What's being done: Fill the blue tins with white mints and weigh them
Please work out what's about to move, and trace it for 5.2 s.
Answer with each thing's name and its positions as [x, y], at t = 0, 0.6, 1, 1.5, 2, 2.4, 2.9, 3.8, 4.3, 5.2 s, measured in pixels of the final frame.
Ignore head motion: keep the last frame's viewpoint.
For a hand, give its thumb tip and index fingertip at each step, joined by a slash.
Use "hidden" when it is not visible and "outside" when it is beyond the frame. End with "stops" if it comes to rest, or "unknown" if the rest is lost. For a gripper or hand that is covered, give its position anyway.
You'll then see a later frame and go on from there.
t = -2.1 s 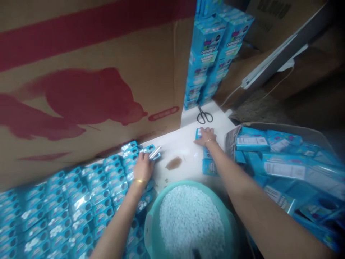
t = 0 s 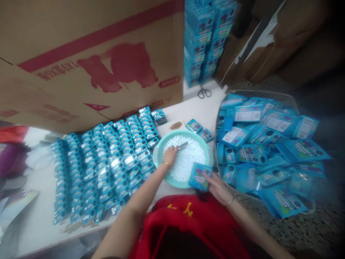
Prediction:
metal scoop: [182, 147] [182, 166] [177, 157] [183, 155] [182, 162] [181, 164] [187, 156] [185, 163] [183, 155] [186, 165]
blue mint tin: [201, 177] [206, 156] [191, 154] [191, 156] [198, 150] [197, 151] [191, 155] [199, 148] [192, 152] [198, 148]
left hand: [175, 153]/[178, 149] [182, 172]/[187, 167] [168, 163]/[175, 159] [174, 158]/[176, 159] [179, 166]/[183, 165] [176, 167]/[179, 164] [177, 158]/[178, 158] [181, 170]/[186, 166] [174, 159]/[180, 157] [184, 171]/[187, 168]
right hand: [206, 175]/[202, 168] [205, 163]/[209, 155] [197, 161]/[194, 153] [196, 163]/[194, 155] [200, 156]/[203, 149] [199, 157]/[201, 150] [196, 161]/[193, 153] [200, 154]/[204, 147] [198, 159]/[194, 150] [198, 153]/[201, 147]

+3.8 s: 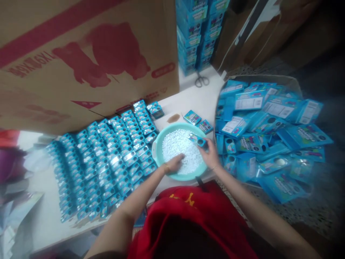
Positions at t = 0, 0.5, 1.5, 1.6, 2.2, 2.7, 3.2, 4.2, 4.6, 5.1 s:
metal scoop: [184, 156] [181, 149] [186, 158] [185, 159] [185, 148] [180, 147] [182, 162] [180, 122] [158, 110] hidden
blue mint tin: [198, 141] [190, 145] [196, 142] [196, 141] [188, 147] [193, 143] [194, 142] [181, 127] [158, 115] [155, 115]
blue mint tin: [192, 118] [192, 118] [192, 118] [192, 118] [192, 118] [192, 118] [192, 118] [192, 118] [188, 116] [177, 132]
left hand: [181, 164]/[185, 159] [172, 154]/[178, 151] [183, 164]/[187, 161] [184, 166]/[186, 162] [176, 152]/[179, 151] [172, 152]/[175, 150] [180, 165]/[181, 161] [173, 129]/[174, 124] [157, 116]/[155, 113] unknown
right hand: [198, 147]/[202, 139] [196, 152]/[192, 143] [197, 146]/[199, 139] [197, 146]/[199, 139] [194, 152]/[190, 144] [197, 148]/[197, 141] [196, 147]/[197, 140] [184, 129]/[186, 119] [186, 122]/[191, 110] [180, 124]/[174, 126]

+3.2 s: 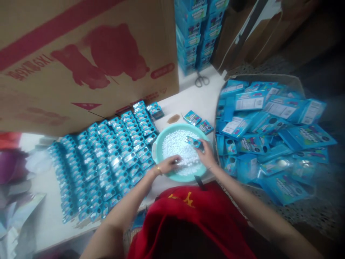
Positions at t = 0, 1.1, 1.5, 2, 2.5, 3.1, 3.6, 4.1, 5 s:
metal scoop: [182, 163] [180, 124] [159, 111] hidden hidden [164, 164] [185, 159] [181, 153] [181, 143]
blue mint tin: [195, 143] [182, 128] [158, 116] stops
blue mint tin: [192, 118] [192, 118] [188, 117] [177, 134] [186, 184] [205, 179] [204, 180] [199, 164] [195, 159]
left hand: [180, 166]/[181, 162] [173, 130]/[174, 125] [157, 117]/[155, 114] unknown
right hand: [196, 148]/[197, 141] [184, 130]/[186, 120] [186, 123]/[192, 111] [180, 126]/[175, 127] [191, 201]/[183, 175] [206, 169]/[201, 169] [207, 174]/[203, 167] [199, 170]/[202, 161] [197, 165]/[199, 157]

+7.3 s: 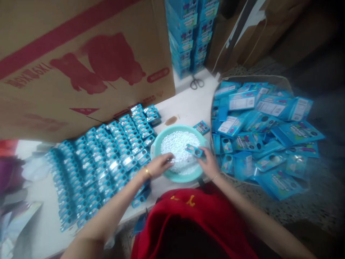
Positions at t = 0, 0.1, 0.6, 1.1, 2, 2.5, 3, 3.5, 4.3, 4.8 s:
metal scoop: [178, 160] [180, 156] [179, 144] [185, 160] [183, 152] [177, 148] [185, 163] [180, 152] [166, 118] [155, 120]
blue mint tin: [195, 151] [191, 153] [191, 154] [196, 148] [190, 152] [194, 148] [196, 146] [187, 150] [172, 120] [156, 123]
left hand: [174, 164]/[174, 161] [174, 163]/[174, 160] [171, 151]/[172, 149] [185, 167]/[185, 165] [175, 156]/[177, 155] [172, 154]/[174, 152] [181, 167]/[186, 165] [173, 154]/[176, 154] [167, 126]/[165, 122] [156, 126]/[153, 121]
right hand: [198, 157]/[198, 149] [196, 159]/[194, 151] [195, 159]/[194, 151] [196, 153]/[200, 146] [194, 157]/[192, 149] [194, 153]/[196, 147] [195, 151]/[199, 144] [192, 155]/[190, 148] [191, 123]/[196, 116] [195, 131]/[195, 123]

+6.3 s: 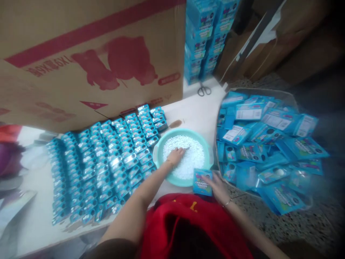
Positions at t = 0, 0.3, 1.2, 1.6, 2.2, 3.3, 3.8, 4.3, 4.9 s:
metal scoop: [185, 150] [187, 163] [188, 157] [183, 145] [189, 164] [185, 150] [184, 158] [183, 160] [187, 151]
blue mint tin: [203, 182] [204, 181] [191, 160] [195, 157] [200, 152] [194, 153] [199, 149] [196, 150] [191, 152]
left hand: [180, 154]/[186, 151] [180, 170]/[188, 165] [178, 163]/[185, 159] [174, 151]/[179, 148] [184, 170]/[189, 167] [177, 152]/[178, 153] [181, 162]/[184, 163] [175, 162]/[180, 162] [181, 152]/[181, 153]
right hand: [204, 176]/[203, 172] [207, 176]/[204, 170] [194, 166]/[191, 156] [196, 162]/[197, 155] [200, 157]/[204, 150] [197, 158]/[196, 151] [199, 153]/[202, 147] [197, 155]/[199, 148] [194, 157]/[192, 150]

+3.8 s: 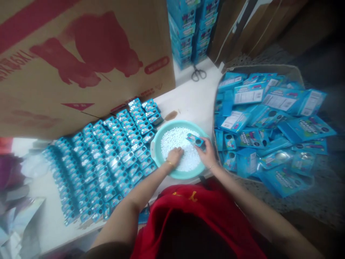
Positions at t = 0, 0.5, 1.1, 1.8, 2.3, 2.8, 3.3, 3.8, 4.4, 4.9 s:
metal scoop: [182, 151] [181, 154] [183, 145] [186, 156] [181, 149] [183, 144] [183, 152] [182, 158] [181, 146] [178, 159]
blue mint tin: [196, 141] [193, 142] [188, 145] [194, 140] [191, 143] [189, 144] [194, 139] [193, 143] [188, 148] [184, 145]
left hand: [180, 155]/[183, 155] [173, 157]/[178, 156] [177, 147]/[178, 148] [182, 162]/[187, 161] [170, 152]/[178, 150] [177, 147]/[179, 147] [180, 157]/[185, 155] [176, 159]/[182, 157] [175, 149]/[178, 148] [170, 156]/[168, 143]
right hand: [196, 146]/[199, 139] [195, 147]/[196, 140] [192, 150]/[189, 143] [194, 145]/[197, 138] [194, 148]/[192, 141] [193, 149]/[190, 142] [194, 144]/[196, 137] [194, 147]/[196, 140] [191, 151]/[189, 145] [185, 150]/[185, 142]

